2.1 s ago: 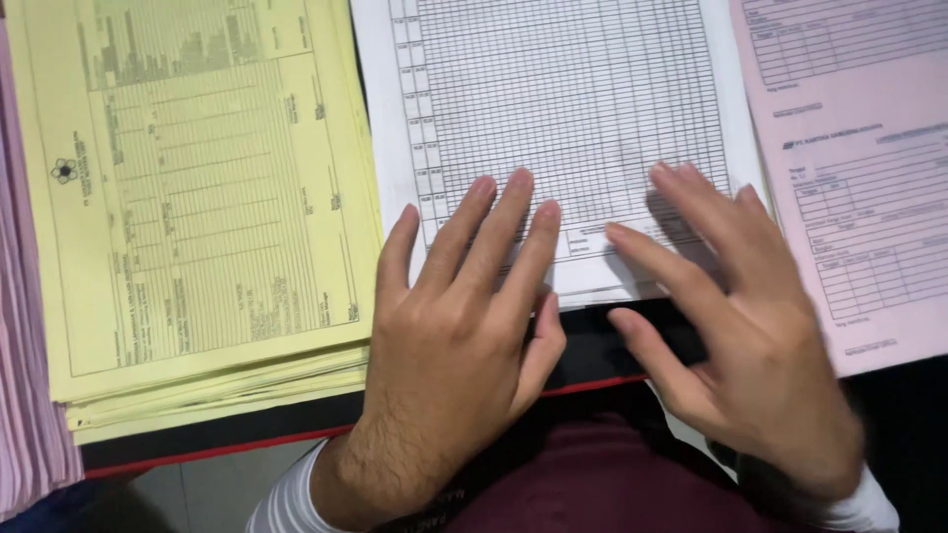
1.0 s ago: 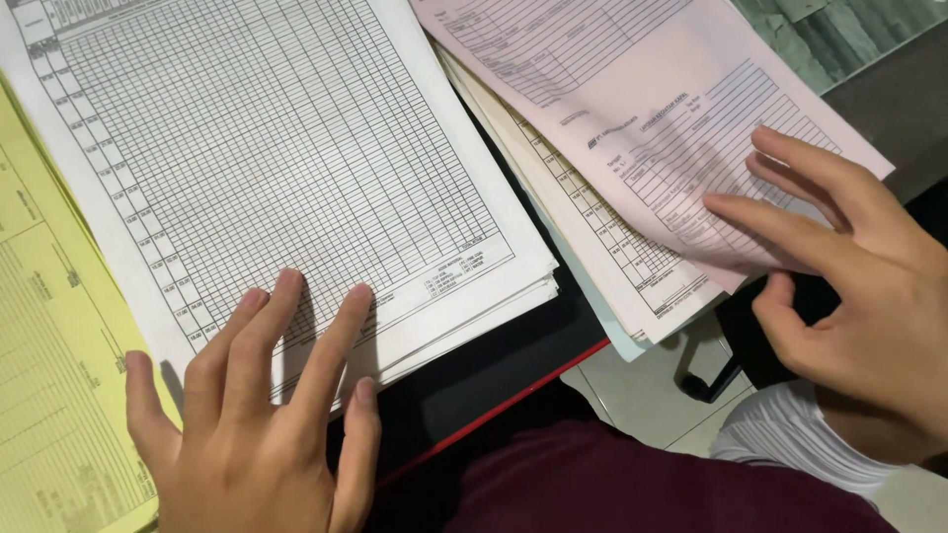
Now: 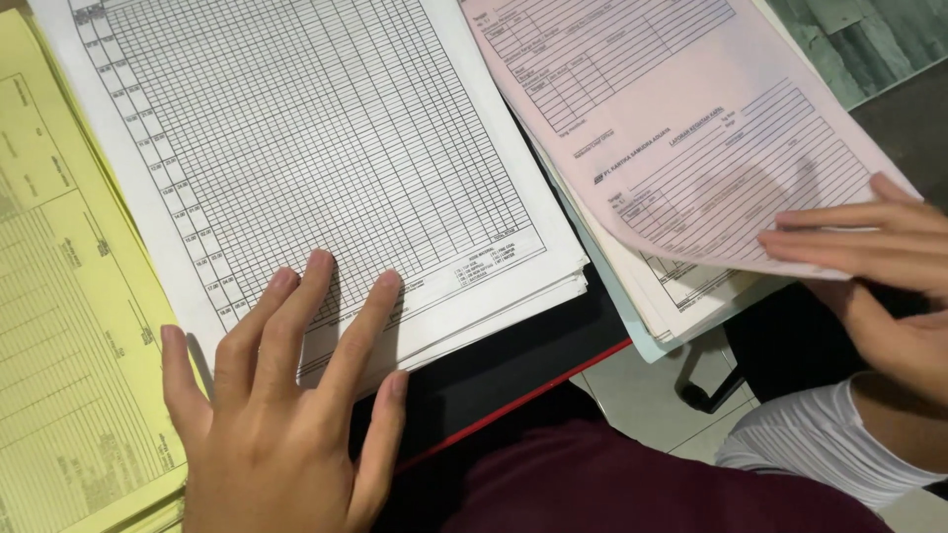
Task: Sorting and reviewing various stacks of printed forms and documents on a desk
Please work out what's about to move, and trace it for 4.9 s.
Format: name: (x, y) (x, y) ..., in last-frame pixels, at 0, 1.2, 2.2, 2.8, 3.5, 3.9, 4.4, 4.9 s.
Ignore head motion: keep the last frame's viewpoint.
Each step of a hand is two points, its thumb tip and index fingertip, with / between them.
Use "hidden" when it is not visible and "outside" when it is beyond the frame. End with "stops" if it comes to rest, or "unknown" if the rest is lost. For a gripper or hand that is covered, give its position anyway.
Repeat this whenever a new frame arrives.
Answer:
pink form with two ruled tables: (667, 111) (692, 89) (736, 106) (695, 90) (550, 219) (219, 360) outside outside
left hand: (404, 375)/(391, 283) (426, 370)/(385, 288) (644, 322)/(670, 368) (709, 317)/(724, 318) (567, 413)/(565, 402) outside unknown
right hand: (805, 265)/(764, 247) (747, 250)/(738, 272) (732, 302)/(744, 261) (742, 284)/(751, 262) (668, 372)/(636, 338) (560, 401)/(517, 356) outside/(195, 502) outside

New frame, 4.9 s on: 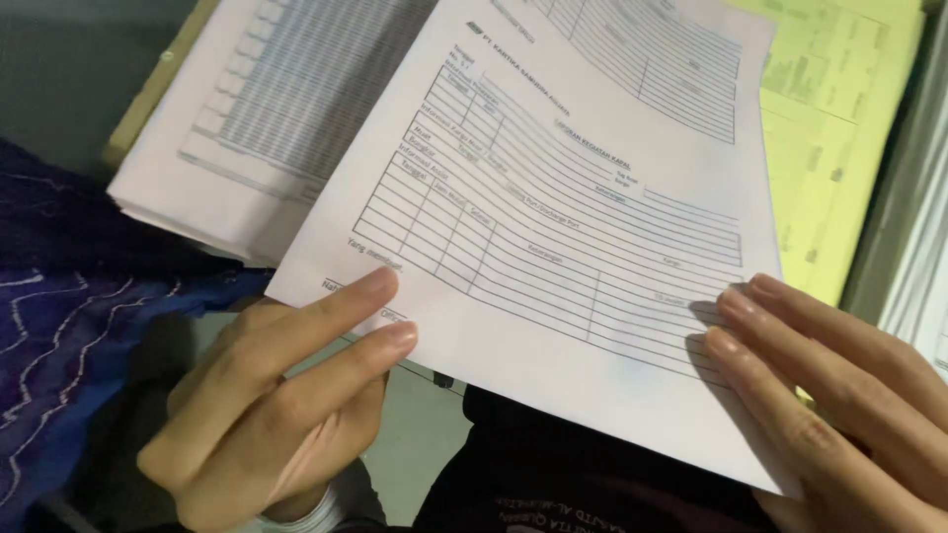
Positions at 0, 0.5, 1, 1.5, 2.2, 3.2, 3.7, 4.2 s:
pink form with two ruled tables: (592, 118) (494, 67) (481, 62) (470, 52) (456, 73) (457, 83) (462, 77) (466, 71)
left hand: (376, 313)/(401, 319) (270, 225)/(302, 221) (265, 182)/(248, 114) (413, 323)/(380, 192) (436, 312)/(428, 207) (499, 285)/(461, 151) (496, 283)/(460, 148) (499, 286)/(475, 182)
right hand: (703, 441)/(710, 327) (602, 292)/(590, 263) (543, 402)/(490, 223) (511, 309)/(453, 168) (443, 120)/(366, 10) (481, 182)/(417, 51) (488, 222)/(436, 52) (541, 113)/outside

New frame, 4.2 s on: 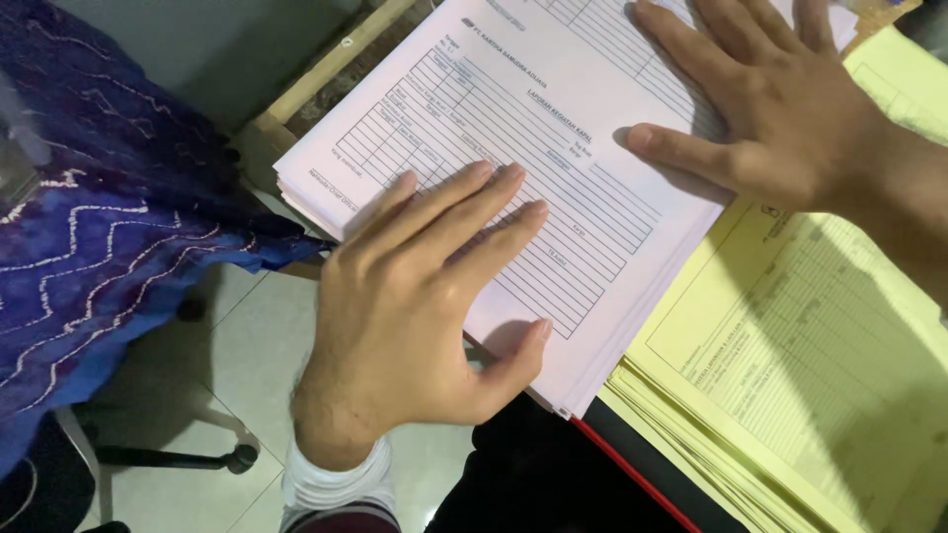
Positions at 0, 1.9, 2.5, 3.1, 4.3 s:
left hand: (546, 314)/(545, 208) outside outside outside outside
right hand: (640, 142)/(638, 0) outside outside outside outside

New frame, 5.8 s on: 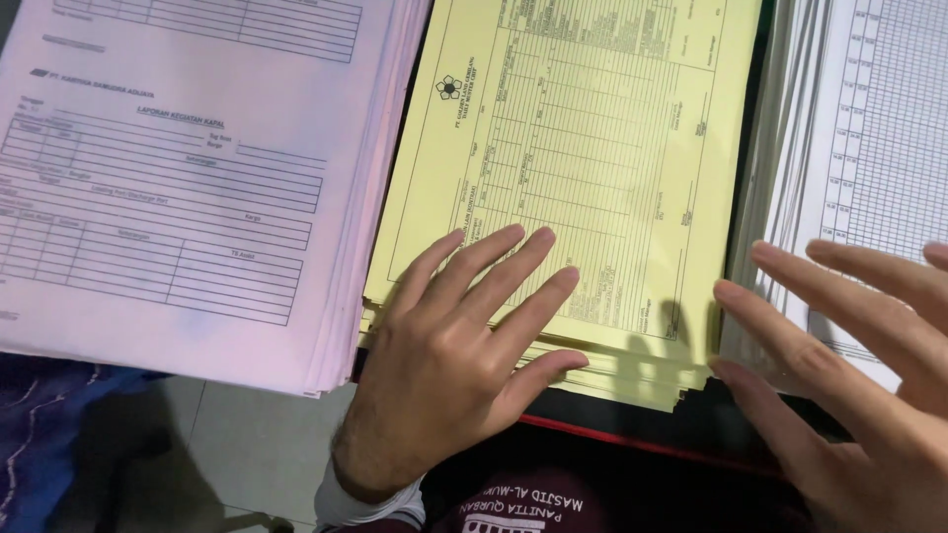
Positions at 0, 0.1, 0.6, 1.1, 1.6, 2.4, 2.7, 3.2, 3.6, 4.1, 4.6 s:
yellow form with flower logo: (570, 96) (569, 103) (571, 99) (564, 100) (569, 103) (551, 112) stops
left hand: (586, 356)/(570, 270) (581, 347)/(570, 269) (569, 344)/(564, 278) (552, 333)/(559, 277) (560, 333)/(565, 264) (553, 329)/(576, 239) (553, 327)/(582, 242) (583, 305)/(584, 253) (863, 422)/(889, 390) (848, 396)/(878, 372) (848, 391)/(880, 371)
right hand: (719, 355)/(720, 290) (702, 361)/(693, 276) (568, 260)/(518, 123) (606, 342)/(460, 132) (613, 262)/(495, 18) (579, 237)/(513, 122) (630, 393)/(583, 249) outside outside outside outside

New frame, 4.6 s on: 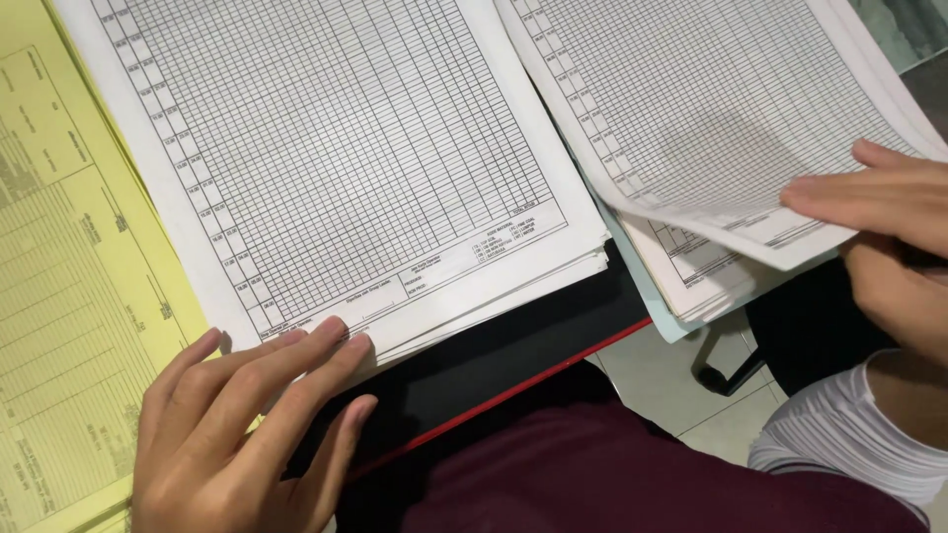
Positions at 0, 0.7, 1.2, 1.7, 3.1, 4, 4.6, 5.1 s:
white grid form: (711, 81) (721, 69) (617, 130) (414, 248) (237, 175) (275, 160) (296, 142) (314, 150)
left hand: (358, 375)/(359, 346) (364, 381)/(362, 349) (364, 374)/(361, 344) (417, 415)/(398, 374) (315, 409)/(255, 366) (306, 435)/(341, 369) (293, 441)/(337, 379) (292, 443)/(328, 400)
right hand: (860, 226)/(797, 195) (830, 231)/(762, 197) unknown

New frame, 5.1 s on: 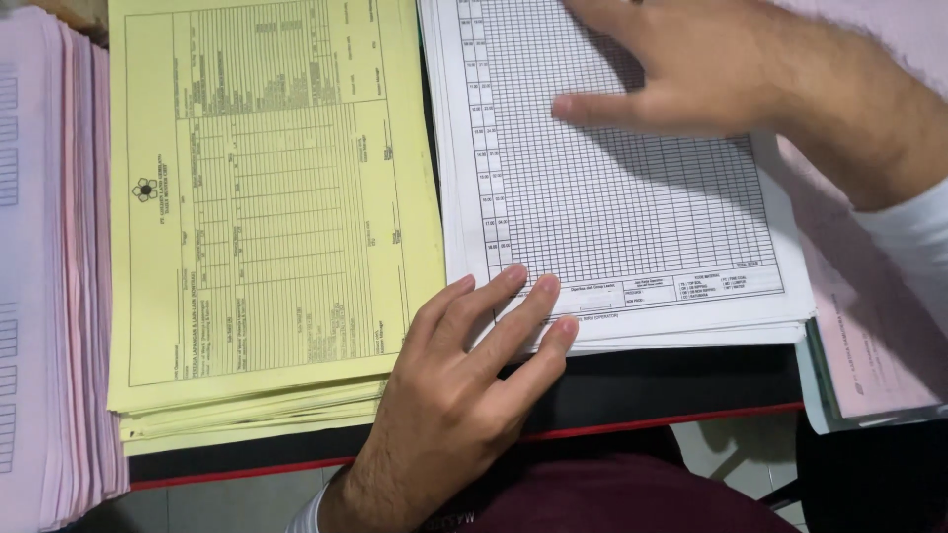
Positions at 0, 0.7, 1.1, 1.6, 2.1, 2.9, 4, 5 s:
pink form with blue ink spot: (874, 266) (874, 266) (874, 266) outside outside outside outside outside
left hand: (540, 349)/(566, 328) (562, 366)/(566, 317) (578, 360)/(572, 312) (582, 349)/(567, 305) (579, 356)/(565, 305) (670, 392)/(659, 331) (642, 374)/(653, 309) (104, 477)/(111, 433)
right hand: (556, 114)/(549, 11) (739, 445)/(695, 319) (843, 396)/(862, 294) (850, 386)/(868, 277) outside outside/(945, 345) outside (497, 401)/(459, 408)

